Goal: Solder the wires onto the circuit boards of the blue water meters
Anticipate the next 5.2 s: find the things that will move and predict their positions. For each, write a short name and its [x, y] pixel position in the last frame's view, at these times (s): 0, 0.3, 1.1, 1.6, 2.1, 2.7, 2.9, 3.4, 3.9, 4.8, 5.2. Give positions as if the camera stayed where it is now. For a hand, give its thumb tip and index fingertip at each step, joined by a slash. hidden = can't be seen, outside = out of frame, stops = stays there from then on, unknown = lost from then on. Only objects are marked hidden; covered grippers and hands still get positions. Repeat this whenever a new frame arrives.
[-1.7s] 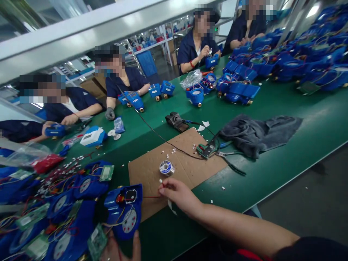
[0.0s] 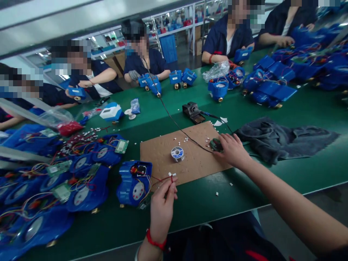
green and black wire stripper: [217, 145] [215, 143] [196, 194] [203, 190] [211, 176] [178, 177] [180, 175] [193, 182] [190, 184] [189, 183] [209, 164]
left hand: [174, 184]/[177, 178] [172, 187]/[172, 181] [172, 182]/[174, 182] [172, 185]/[175, 184] [168, 181]/[170, 183] [174, 182]/[177, 181] [175, 180]/[178, 182] [172, 181]/[173, 182] [169, 183]/[173, 186] [168, 181]/[172, 183] [173, 179]/[176, 176]
right hand: [215, 150]/[217, 137] [211, 147]/[211, 137] [197, 203]/[188, 187] [218, 186]/[202, 179] [219, 189]/[201, 184] [181, 189]/[177, 183] [182, 186]/[180, 185] [194, 200]/[187, 196] [192, 204]/[187, 205] [188, 200]/[191, 206] [215, 171]/[214, 159]

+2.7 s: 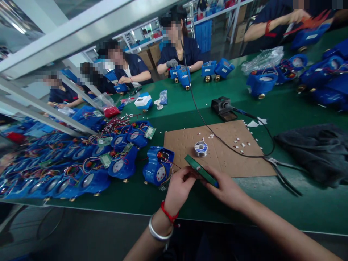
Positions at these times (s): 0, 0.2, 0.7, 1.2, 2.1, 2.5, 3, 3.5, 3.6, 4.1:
green and black wire stripper: [201, 171] [204, 170] [217, 179] [214, 180] [213, 179] [236, 166] stops
soldering iron with blue handle: [238, 110] [238, 110] [238, 110] [238, 110] [238, 110] [238, 110] [238, 110] [243, 109] [250, 115] [247, 161]
left hand: [197, 174]/[201, 174] [199, 173]/[201, 175] [196, 172]/[197, 174] [193, 173]/[197, 178] [192, 171]/[195, 175] [195, 171]/[198, 169] [195, 171]/[194, 171] [195, 174]/[195, 173] [195, 171]/[195, 170] [194, 167]/[194, 169]
right hand: [203, 182]/[199, 177] [204, 181]/[202, 179] [218, 197]/[208, 191] [216, 199]/[208, 199] [211, 195]/[212, 202] [242, 175]/[243, 162] [235, 125]/[234, 125] [244, 107]/[245, 108] [248, 111]/[250, 112] [236, 154]/[236, 155]

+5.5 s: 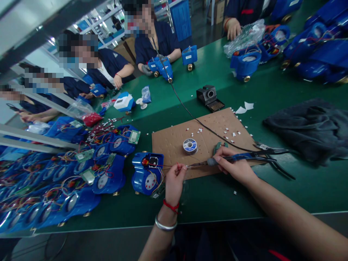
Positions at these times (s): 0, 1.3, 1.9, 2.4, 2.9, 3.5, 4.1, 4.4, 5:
soldering iron with blue handle: [226, 159] hidden hidden hidden hidden [220, 176] [224, 173] [224, 170] [223, 163]

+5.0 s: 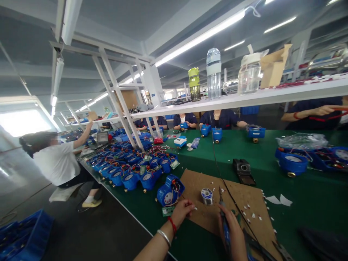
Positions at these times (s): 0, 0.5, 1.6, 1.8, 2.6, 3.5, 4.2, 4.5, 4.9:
soldering iron with blue handle: [224, 220] [229, 230] [221, 225] [220, 223] [222, 220] stops
right hand: [221, 218]/[219, 207] [223, 219]/[220, 208] [221, 218]/[222, 208] [220, 218]/[222, 208] [220, 221]/[224, 211] [220, 218]/[220, 219] stops

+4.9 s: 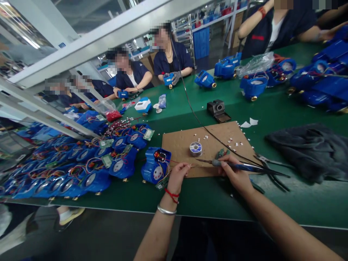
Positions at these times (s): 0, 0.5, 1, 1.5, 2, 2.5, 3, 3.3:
soldering iron with blue handle: [227, 165] [225, 165] [225, 164] [224, 164] [228, 163] [244, 110] [221, 107] [221, 107]
left hand: [190, 165]/[191, 168] [192, 166]/[191, 169] [191, 165]/[191, 168] [192, 164]/[192, 168] [191, 164]/[190, 167] [189, 162]/[189, 165] [184, 163]/[189, 167] [183, 162]/[188, 167]
right hand: [221, 162]/[219, 162] [220, 162]/[219, 164] [218, 162]/[217, 164] [218, 163]/[217, 164] [223, 161]/[221, 160] [240, 108]/[239, 110] [214, 113]/[215, 112] [237, 144]/[233, 139]

